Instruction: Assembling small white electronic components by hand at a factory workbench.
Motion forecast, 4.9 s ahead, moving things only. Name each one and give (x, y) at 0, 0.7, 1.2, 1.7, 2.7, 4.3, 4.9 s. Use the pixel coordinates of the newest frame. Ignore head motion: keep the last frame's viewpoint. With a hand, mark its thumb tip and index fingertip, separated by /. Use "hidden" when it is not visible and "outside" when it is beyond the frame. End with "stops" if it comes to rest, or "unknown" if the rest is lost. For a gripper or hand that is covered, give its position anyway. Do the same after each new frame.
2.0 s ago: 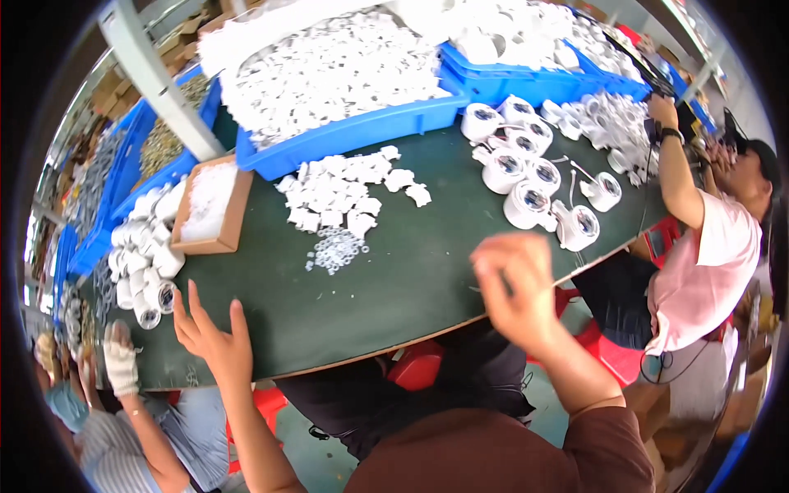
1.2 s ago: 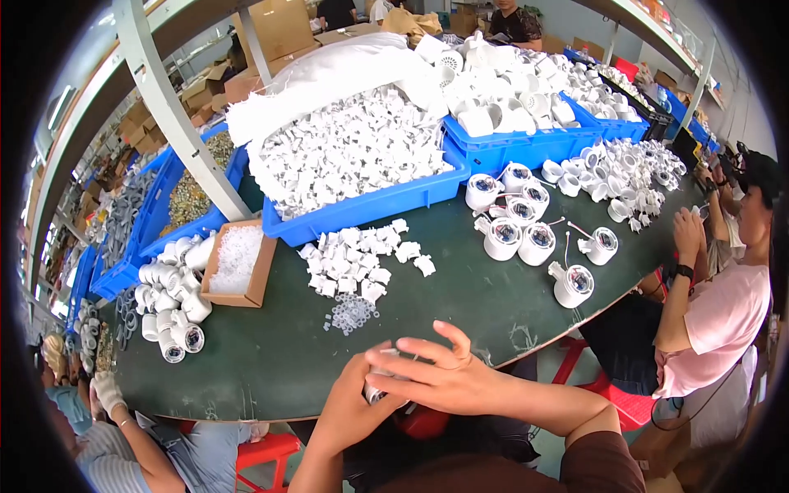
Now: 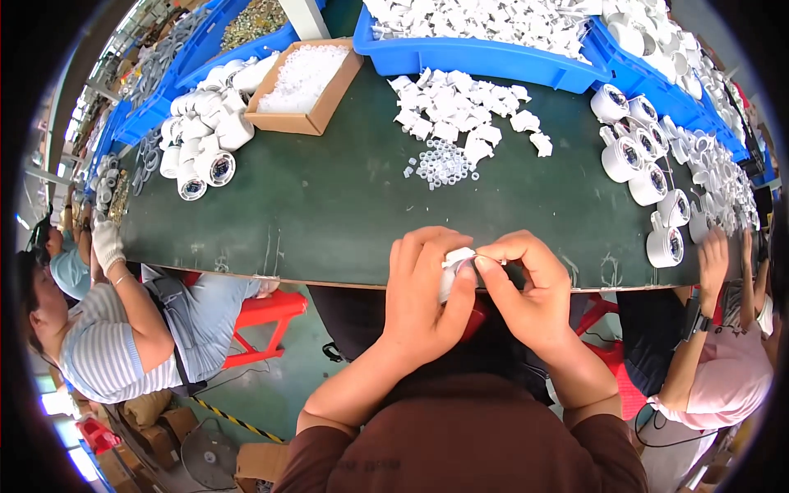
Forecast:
white cylindrical camera housing with wire: (452, 277) (459, 276) (460, 274) (460, 277) (467, 286) (441, 265) (421, 273)
small white plastic cover: (541, 144) (541, 144) (541, 144) (541, 144) (510, 225) (454, 249) (436, 250)
left hand: (464, 271)/(462, 244) (458, 264)/(462, 251) (465, 265)/(465, 252) (462, 259)/(463, 252) (466, 261)/(473, 258) (457, 266)/(453, 233) (450, 263)/(444, 237)
right hand: (485, 264)/(484, 257) (479, 263)/(472, 260) (479, 261)/(475, 257) (535, 142)/(544, 106) (516, 236)/(509, 213) (460, 274)/(464, 240) (445, 271)/(454, 244)

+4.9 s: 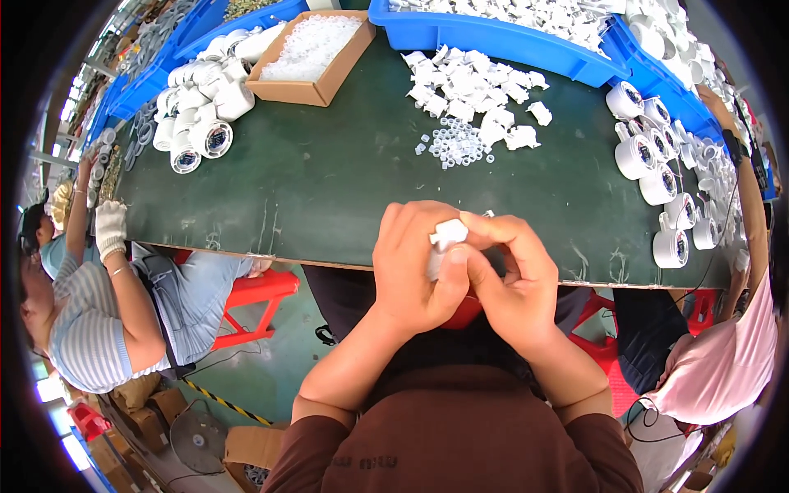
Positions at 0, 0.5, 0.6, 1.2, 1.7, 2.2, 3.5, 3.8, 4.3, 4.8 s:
white cylindrical camera housing with wire: (441, 256) (457, 246) (460, 244) (463, 249) (458, 247) (434, 261) (237, 133) stops
white cylindrical camera housing with wire: (671, 248) (671, 248) (671, 248) (671, 248) (671, 248) (671, 248) (464, 245) (464, 248) (465, 255) (458, 253)
small white plastic cover: (451, 232) (475, 226) (478, 225) (481, 228) (475, 231) (480, 239) hidden hidden hidden hidden
small translucent ring: (489, 158) (489, 158) (488, 157) (484, 227) hidden hidden hidden hidden hidden hidden
left hand: (463, 247)/(458, 219) (463, 240)/(467, 219) (466, 238)/(470, 216) (473, 242)/(473, 221) (469, 239)/(469, 214) (451, 250)/(456, 232) (480, 251)/(478, 205) (477, 244)/(477, 222) (478, 246)/(478, 232) (466, 237)/(466, 230)
right hand: (456, 256)/(468, 227) (504, 169)/(506, 165) (497, 161)/(503, 156) (496, 231)/(487, 217) (481, 226)/(478, 223) (470, 235)/(464, 230) (512, 248)/(506, 219) (503, 250)/(499, 236) (498, 240)/(487, 233) (530, 143)/(521, 120)

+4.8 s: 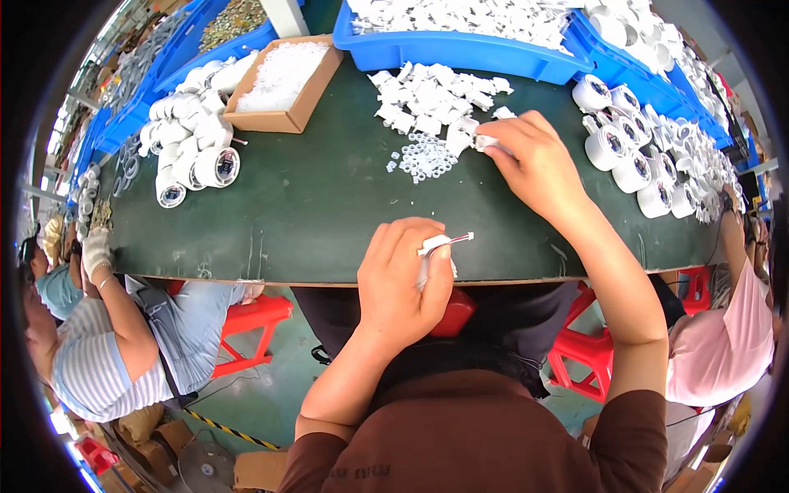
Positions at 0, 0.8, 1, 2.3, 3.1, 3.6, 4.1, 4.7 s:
small white plastic cover: (489, 143) (478, 191) (483, 199) (458, 245) (446, 248) (457, 244) (450, 247) (443, 248)
small white plastic cover: (480, 143) (440, 192) stops
small translucent ring: hidden hidden hidden (463, 170) (463, 170) (456, 170) (459, 244) hidden
left hand: (440, 246)/(441, 240) (435, 245)/(437, 238) (436, 248)/(438, 239) (439, 250)/(442, 214) (445, 258)/(440, 232) stops
right hand: (498, 149)/(486, 127) (490, 186)/(477, 165) (501, 206)/(487, 187) (458, 270)/(454, 224) (470, 247)/(459, 232) (467, 171)/(465, 161) (471, 251)/(458, 238) (460, 237)/(450, 228)

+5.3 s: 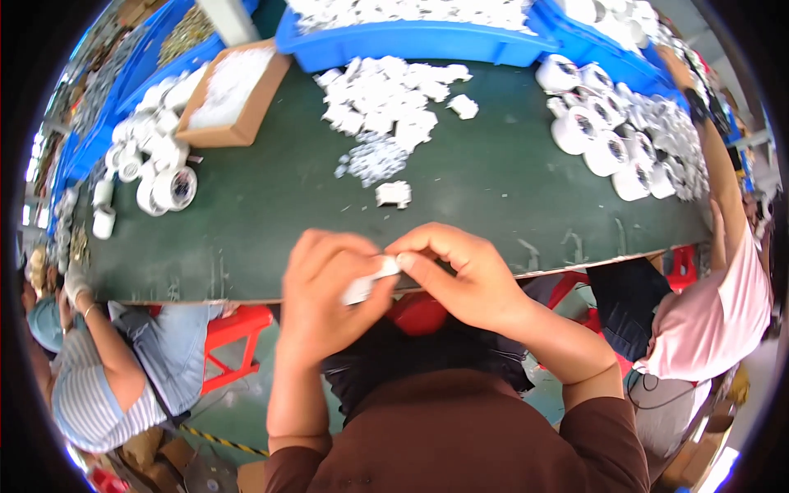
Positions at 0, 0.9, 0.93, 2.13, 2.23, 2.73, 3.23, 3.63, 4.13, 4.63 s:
white cylindrical camera housing with wire: (362, 286) (188, 201) stops
white cylindrical camera housing with wire: (574, 129) (424, 247) (414, 249) (374, 278) (375, 277) (402, 291) (401, 310) (400, 303) (379, 268) (381, 265)
small white plastic cover: (393, 195) (393, 195) (393, 195) (393, 195) (393, 195) (409, 231) (427, 245) (433, 252) (423, 253) (398, 243)
left hand: (376, 269)/(370, 257) (441, 261)/(418, 203) (434, 257)/(412, 206) (379, 256)/(381, 247) (379, 254)/(383, 248) (399, 257)/(413, 249) (398, 271)/(418, 278) (406, 269)/(420, 272) (382, 243)/(383, 219) (387, 258)/(385, 214)
right hand: (414, 251)/(404, 246) (437, 278)/(453, 223) (435, 284)/(440, 231) (417, 218)/(410, 192) (405, 205)/(396, 184) (417, 240)/(416, 221) (438, 253)/(429, 231) (451, 273)/(419, 250) (423, 271)/(408, 227) (400, 265)/(395, 222)

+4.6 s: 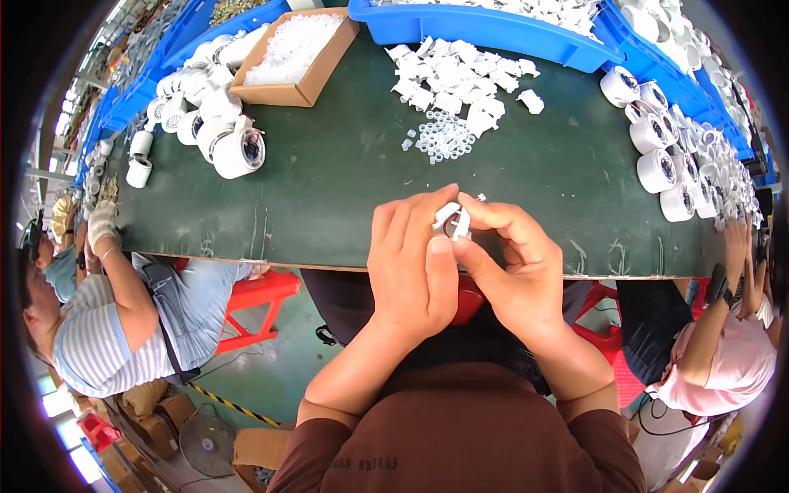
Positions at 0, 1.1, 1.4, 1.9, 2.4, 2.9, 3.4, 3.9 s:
white cylindrical camera housing with wire: (448, 242) (443, 242) (444, 243) (456, 241) (465, 242) (451, 241) (243, 143) (200, 140)
small translucent ring: hidden hidden (443, 151) (474, 223) hidden hidden hidden hidden
left hand: (449, 236)/(451, 192) (455, 234)/(455, 209) (457, 234)/(457, 209) (463, 237)/(461, 215) (468, 235)/(469, 211) (457, 230)/(455, 212) (272, 139)/(256, 127) (305, 113)/(307, 96)
right hand: (457, 247)/(460, 201) (453, 155)/(448, 144) (456, 152)/(457, 142) (489, 227)/(475, 213) (476, 219)/(472, 213) (482, 214)/(472, 210) (490, 230)/(482, 230) (482, 238)/(475, 235)

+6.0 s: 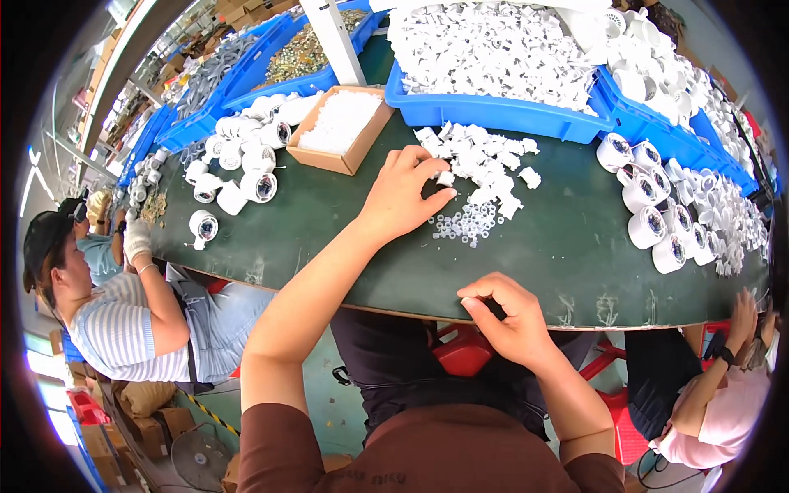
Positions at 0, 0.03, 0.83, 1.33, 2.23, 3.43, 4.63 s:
white cylindrical camera housing with wire: (646, 228) (646, 228) (646, 228) (646, 228) (648, 226) (459, 302) (459, 303)
small white plastic cover pieces: (445, 179) (444, 180) (425, 171) (411, 165) stops
left hand: (443, 191)/(443, 169) (442, 192)/(443, 171) (432, 164)/(430, 158) (474, 215)/(481, 207) (448, 222)/(463, 203) (470, 300)/(471, 283) (460, 286)/(465, 284)

